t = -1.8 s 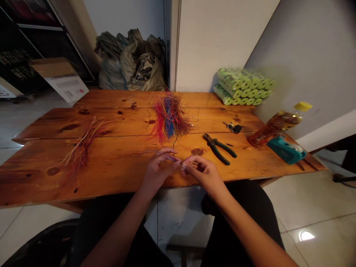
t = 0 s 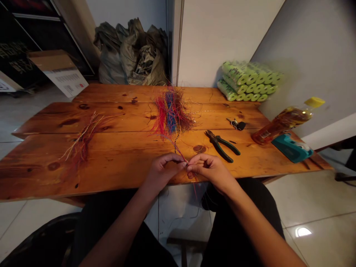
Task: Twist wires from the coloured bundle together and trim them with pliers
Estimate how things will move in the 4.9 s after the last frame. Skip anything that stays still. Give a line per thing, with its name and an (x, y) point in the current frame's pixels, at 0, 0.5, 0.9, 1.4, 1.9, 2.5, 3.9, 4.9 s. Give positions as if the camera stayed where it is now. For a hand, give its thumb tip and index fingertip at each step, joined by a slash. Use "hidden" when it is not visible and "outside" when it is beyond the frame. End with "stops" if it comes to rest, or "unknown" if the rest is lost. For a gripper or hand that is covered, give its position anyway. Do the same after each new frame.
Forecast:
right hand: (188, 168)/(189, 167) (188, 167)/(186, 169) (187, 164)/(186, 164) (188, 161)/(187, 165) (189, 172)/(188, 175) (184, 169)/(187, 167) (186, 167)/(186, 172) (186, 164)/(186, 169)

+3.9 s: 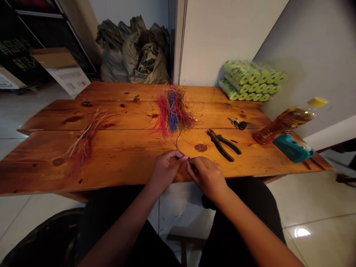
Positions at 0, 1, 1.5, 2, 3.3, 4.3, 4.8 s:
green-handled cutting pliers: (222, 143) (222, 143) (219, 141) hidden (190, 169) (186, 168) (197, 160)
small bunch of thin red wires: (187, 158) (188, 156) (179, 154) (175, 154) (176, 158) (175, 157) (171, 151)
left hand: (187, 156)/(186, 162) (185, 155)/(187, 157) (177, 149)/(180, 146) (177, 147)/(167, 145) (179, 151)/(171, 152) (177, 151)/(170, 151) (171, 145)/(166, 141)
right hand: (187, 165)/(188, 170) (188, 161)/(188, 166) (211, 144)/(225, 132) unknown

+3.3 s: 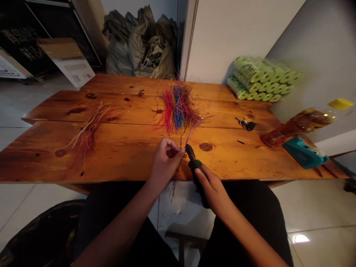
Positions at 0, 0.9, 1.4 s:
green-handled cutting pliers: (196, 169) (192, 168) (204, 160)
small bunch of thin red wires: (181, 156) (180, 155) (176, 148)
left hand: (185, 149)/(176, 149) (182, 148)/(175, 149) (176, 142)/(171, 138)
right hand: (195, 169)/(195, 178) (192, 165)/(188, 173) (207, 156)/(196, 159)

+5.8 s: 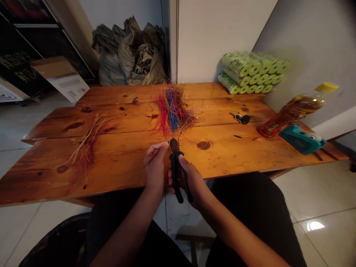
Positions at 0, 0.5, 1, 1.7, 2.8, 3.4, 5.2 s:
green-handled cutting pliers: (177, 165) (211, 144) (225, 152) stops
small bunch of thin red wires: (164, 150) (161, 145) (159, 140) (122, 147) (160, 162) (179, 157) (190, 164)
left hand: (167, 146)/(167, 147) (159, 139)/(160, 139) (156, 134)/(162, 138) (152, 137)/(167, 141) (185, 156)/(187, 157) (180, 155)/(182, 156) (184, 156)/(195, 154)
right hand: (180, 155)/(169, 169) (204, 146)/(204, 144) (238, 140)/(235, 135) (109, 136)/(104, 146) (157, 161)/(150, 160) (177, 124)/(179, 126) (198, 197)/(188, 194)

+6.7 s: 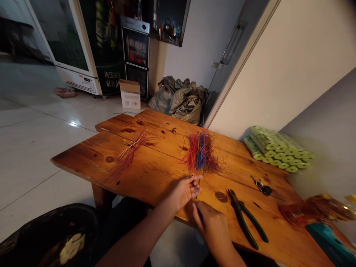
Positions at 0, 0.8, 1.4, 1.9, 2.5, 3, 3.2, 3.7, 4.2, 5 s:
small bunch of thin red wires: (196, 193) (185, 180) (184, 180) (190, 189) (184, 183) (192, 186) (189, 192) (177, 175) (178, 173) (182, 176)
left hand: (194, 177)/(200, 177) (182, 162)/(185, 166) (183, 163)/(189, 168) (194, 170)/(190, 180) (184, 164)/(184, 173) (194, 171)/(196, 179) (194, 172)/(191, 181) (174, 158)/(175, 168) (177, 161)/(178, 168) (181, 160)/(180, 170)
right hand: (196, 205)/(196, 212) (197, 182)/(195, 193) (198, 171)/(199, 179) (191, 201)/(192, 208) (199, 166)/(199, 174) (193, 194)/(193, 202) (188, 212)/(190, 223) (194, 166)/(194, 172) (188, 164)/(188, 167) (199, 176)/(197, 179)

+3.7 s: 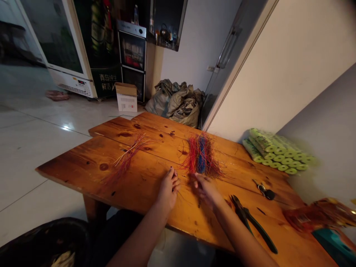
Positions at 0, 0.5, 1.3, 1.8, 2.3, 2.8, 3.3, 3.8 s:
small bunch of thin red wires: (177, 182) (179, 180) (184, 184) (184, 182) (189, 188) (205, 206) (213, 227) (220, 245)
left hand: (175, 164)/(175, 175) (178, 168)/(178, 175) (182, 167)/(182, 177) (183, 168)/(184, 179) (191, 173)/(193, 184) (206, 185)/(199, 200) (226, 220)/(217, 233) (237, 239)/(234, 256)
right hand: (196, 172)/(196, 179) (189, 170)/(189, 174) (201, 183)/(199, 186) (199, 179)/(200, 182) (208, 181)/(204, 182) (220, 238)/(218, 249) (226, 190)/(223, 202) (262, 191)/(259, 211)

